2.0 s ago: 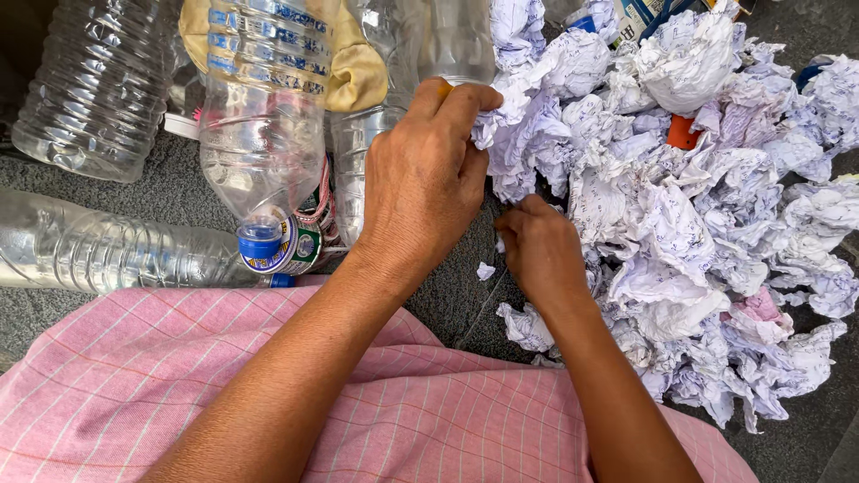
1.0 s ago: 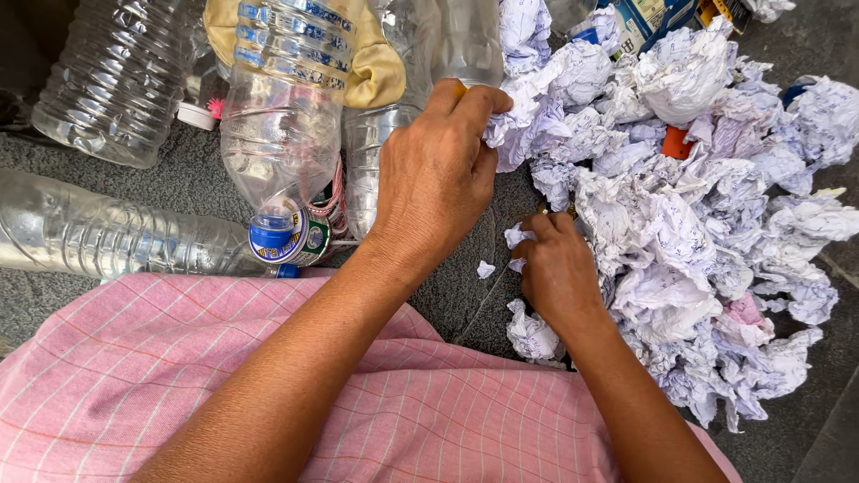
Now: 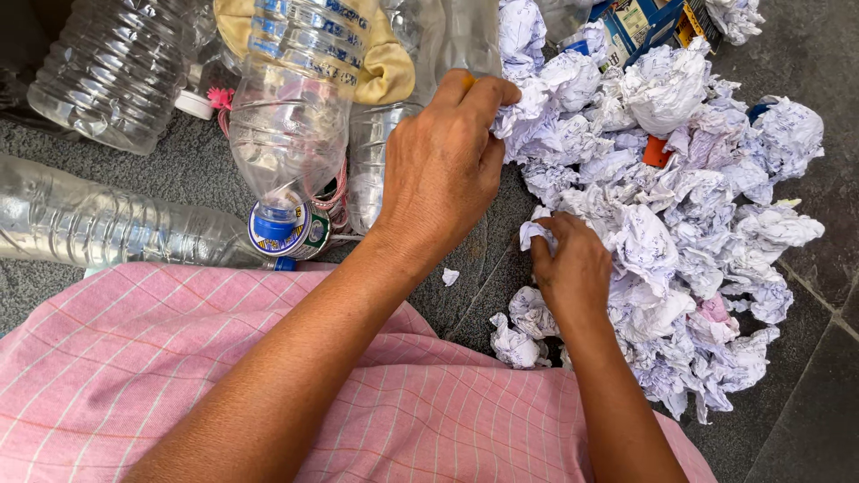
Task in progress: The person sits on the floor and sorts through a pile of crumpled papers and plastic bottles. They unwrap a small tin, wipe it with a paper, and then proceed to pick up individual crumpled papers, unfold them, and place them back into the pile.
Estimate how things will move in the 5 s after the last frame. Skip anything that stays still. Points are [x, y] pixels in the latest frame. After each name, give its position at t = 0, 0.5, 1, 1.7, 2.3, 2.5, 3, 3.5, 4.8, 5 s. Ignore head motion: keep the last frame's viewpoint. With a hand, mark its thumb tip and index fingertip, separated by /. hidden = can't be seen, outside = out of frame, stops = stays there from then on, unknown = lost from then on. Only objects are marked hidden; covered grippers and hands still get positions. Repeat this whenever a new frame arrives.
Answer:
large crumpled lavender-white paper wad: [526, 114] [515, 108] [502, 111] [551, 179] [569, 214] [538, 163] [517, 116] [519, 127] [505, 118] [509, 123]
small white paper scrap: hidden hidden hidden hidden hidden hidden [490, 208] [471, 223] [524, 243] [500, 234]
left hand: [491, 142]/[508, 98] [480, 127]/[491, 90] [463, 125]/[474, 83] [540, 165]/[546, 164] [568, 196]/[555, 166] [538, 147]/[531, 100] [510, 104]/[503, 78] [517, 116]/[511, 91] [498, 111]/[487, 90] [506, 109]/[493, 92]
right hand: [530, 236]/[532, 222] [545, 261]/[527, 236] [471, 211]/[479, 206] [561, 197]/[574, 182] [587, 178]/[582, 156] [575, 195]/[573, 165] [484, 218]/[507, 181] [480, 245]/[473, 220] [520, 255]/[523, 240] [503, 239]/[502, 229]

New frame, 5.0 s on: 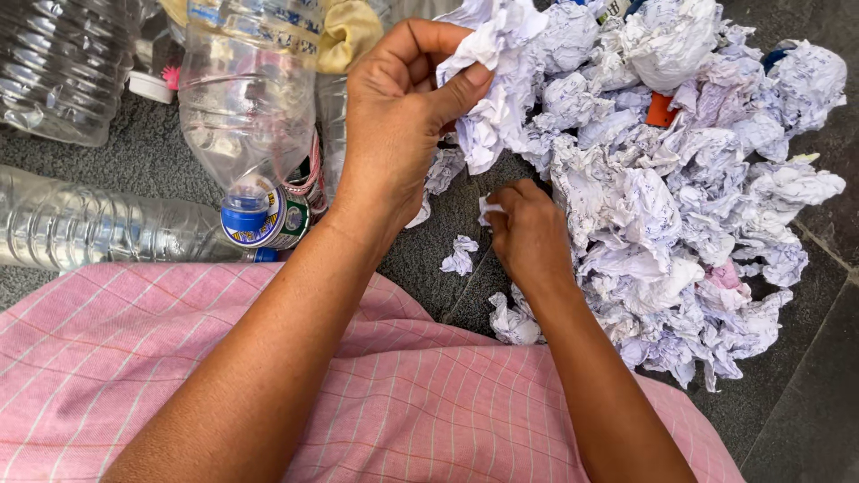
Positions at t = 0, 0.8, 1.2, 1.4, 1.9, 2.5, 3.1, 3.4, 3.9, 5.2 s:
small white paper scrap: [489, 209] [459, 202] [519, 205] [491, 191] [525, 190] [498, 184] [460, 192] [459, 182] [484, 181] [587, 111]
left hand: [488, 71]/[472, 50] [491, 82]/[475, 59] [474, 73]/[461, 49] [484, 76]/[471, 51] [475, 76]/[459, 51] [457, 85]/[442, 47] [457, 85]/[442, 47] [465, 81]/[446, 51] [469, 77]/[449, 43] [458, 85]/[444, 55]
right hand: [493, 215]/[491, 204] [412, 223]/[412, 201] [512, 202]/[520, 194] [487, 191]/[495, 183] [521, 186]/[526, 181] [509, 189]/[509, 185] [467, 211]/[466, 211] [464, 200]/[455, 193] [494, 191]/[481, 174] [594, 120]/[603, 102]

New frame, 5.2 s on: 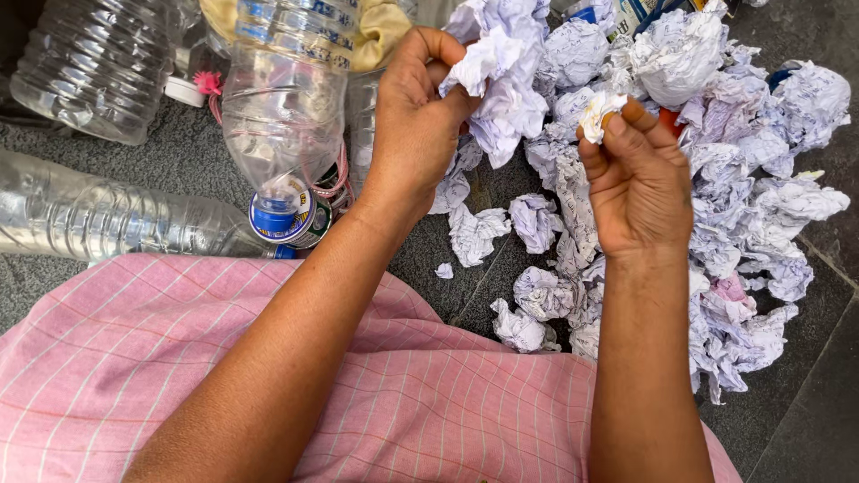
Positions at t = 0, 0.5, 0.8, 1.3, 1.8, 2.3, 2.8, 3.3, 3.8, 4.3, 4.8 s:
large crumpled lavender-white paper wad: [501, 81] [481, 49] [481, 42] [478, 54] [469, 51] [478, 58] [475, 61] [480, 57] [477, 56] [489, 71] [487, 73]
crumpled white paper with yellowish stain: [475, 232] [475, 232] [487, 183] [477, 190] [496, 164] [502, 168] [508, 172] [536, 197] [536, 185] [553, 160] [488, 188]
left hand: [477, 89]/[465, 60] [485, 57]/[479, 21] [475, 45]/[464, 7] [482, 53]/[476, 13] [468, 52]/[459, 14] [478, 47]/[469, 10] [475, 54]/[465, 14] [482, 51]/[471, 18] [481, 55]/[473, 24] [490, 68]/[481, 41] [494, 67]/[487, 41]
right hand: [607, 123]/[615, 106] [552, 157]/[551, 150] [473, 218]/[479, 191] [472, 219]/[474, 196] [525, 153]/[516, 145] [456, 194]/[459, 175] [503, 188]/[495, 167] [518, 223]/[509, 202] [517, 197]/[521, 178] [557, 167]/[566, 150] [483, 197]/[493, 177]

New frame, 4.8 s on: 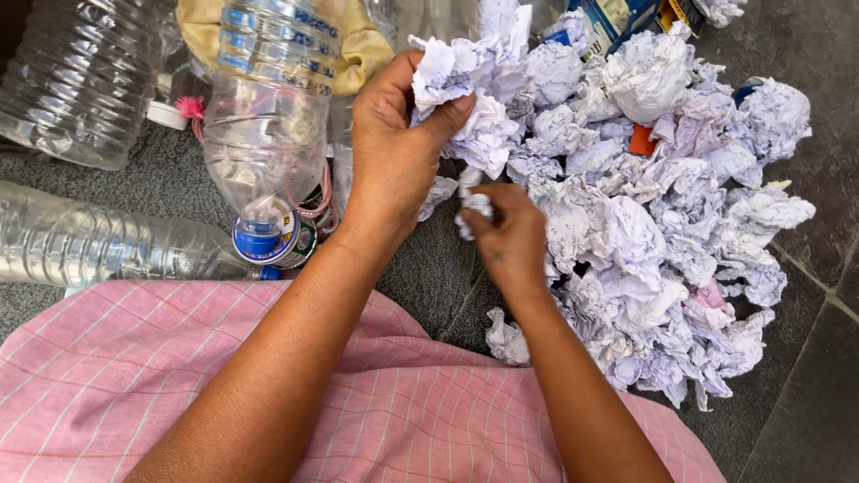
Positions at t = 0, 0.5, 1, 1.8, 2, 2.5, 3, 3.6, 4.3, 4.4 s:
large crumpled lavender-white paper wad: [467, 99] [471, 120] [474, 119] [488, 117] [486, 122] [505, 131] [552, 199] [537, 200] [553, 244] [544, 244]
crumpled white paper with yellowish stain: [472, 205] [455, 241] [449, 236] [439, 228] [467, 204] [632, 200] [593, 201] [668, 227] [603, 255] [563, 284]
left hand: [474, 94]/[467, 70] [480, 122]/[477, 96] [470, 122]/[466, 91] [484, 130]/[477, 101] [480, 137]/[474, 105] [495, 154]/[498, 117] [524, 255]/[554, 187] [534, 204]/[536, 178] [564, 266]/[554, 237] [572, 268]/[547, 224]
right hand: [468, 214]/[477, 194] [448, 256]/[450, 233] [458, 183]/[449, 158] [450, 248]/[443, 227] [473, 230]/[475, 218] [638, 224]/[651, 204] [583, 265]/[573, 212] [692, 234]/[674, 219] [573, 237]/[573, 218] [567, 241]/[557, 223]

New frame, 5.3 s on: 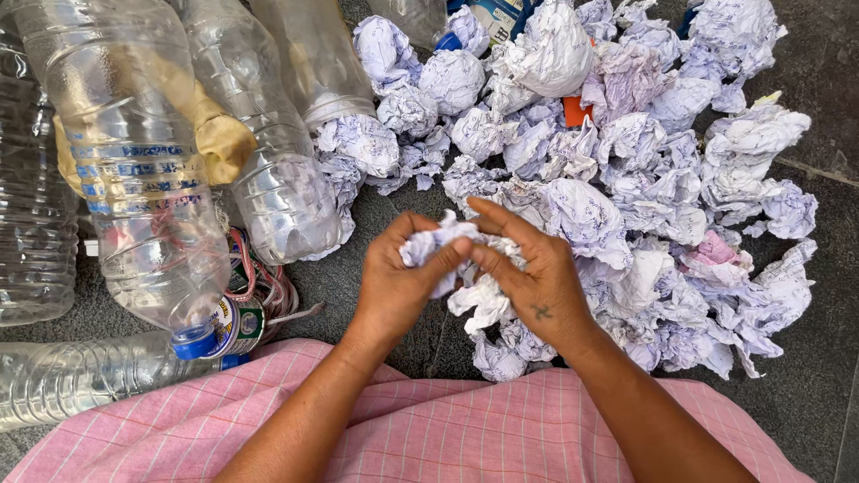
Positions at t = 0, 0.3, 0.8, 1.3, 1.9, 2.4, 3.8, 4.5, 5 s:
large crumpled lavender-white paper wad: [438, 251] [331, 200] [259, 179] [274, 178] [282, 181] [279, 185] [296, 183] stops
crumpled white paper with yellowish stain: [486, 290] [567, 236] [533, 131] stops
small crumpled lavender paper: [495, 285] [495, 285] [477, 271] [402, 222] [418, 237] [430, 233] [440, 257] [413, 232] [392, 212]
left hand: [465, 243]/[452, 233] [339, 160]/[341, 157] [318, 142]/[285, 151] [319, 134]/[309, 146] [324, 144]/[312, 153] [327, 143]/[314, 151] [338, 143]/[327, 152] [310, 143]/[309, 135] [314, 135]/[316, 130]
right hand: [478, 244]/[476, 206] [606, 149]/[566, 177] [472, 285]/[475, 250] [407, 221]/[397, 200] [430, 258]/[411, 253] [426, 220]/[428, 211] [439, 271]/[442, 254] [370, 255]/[371, 244] [397, 232]/[399, 213]

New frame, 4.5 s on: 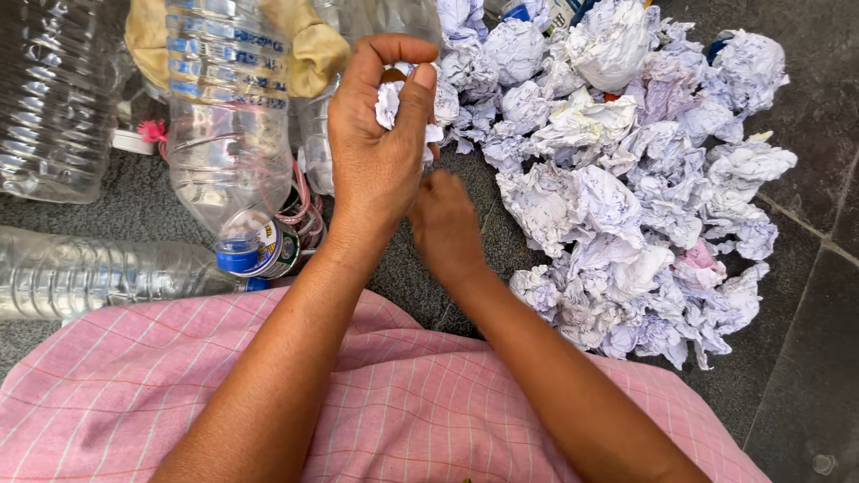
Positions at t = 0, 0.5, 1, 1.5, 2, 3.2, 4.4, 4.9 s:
large crumpled lavender-white paper wad: [396, 107] [402, 102] [426, 123] [443, 134] [435, 127] [490, 157] [497, 151] [497, 151]
small crumpled lavender paper: [455, 195] [441, 171] [467, 220] [474, 214] [494, 188] hidden hidden hidden
small crumpled paper ball: [496, 320] [496, 320] [496, 320] [496, 320] [496, 320] [491, 330] [438, 267] [534, 200]
left hand: [428, 70]/[427, 62] [436, 63]/[436, 59] [466, 88]/[458, 90] [491, 111]/[470, 117] [478, 108]/[457, 115] [499, 181]/[502, 110] [499, 158]/[498, 104] [536, 219]/[532, 186]
right hand: [408, 208]/[412, 197] [439, 191]/[447, 173] [462, 228]/[468, 214] [473, 219]/[480, 206] [448, 203]/[443, 193] [503, 326]/[505, 315] [456, 271]/[456, 259] [569, 197]/[577, 187]

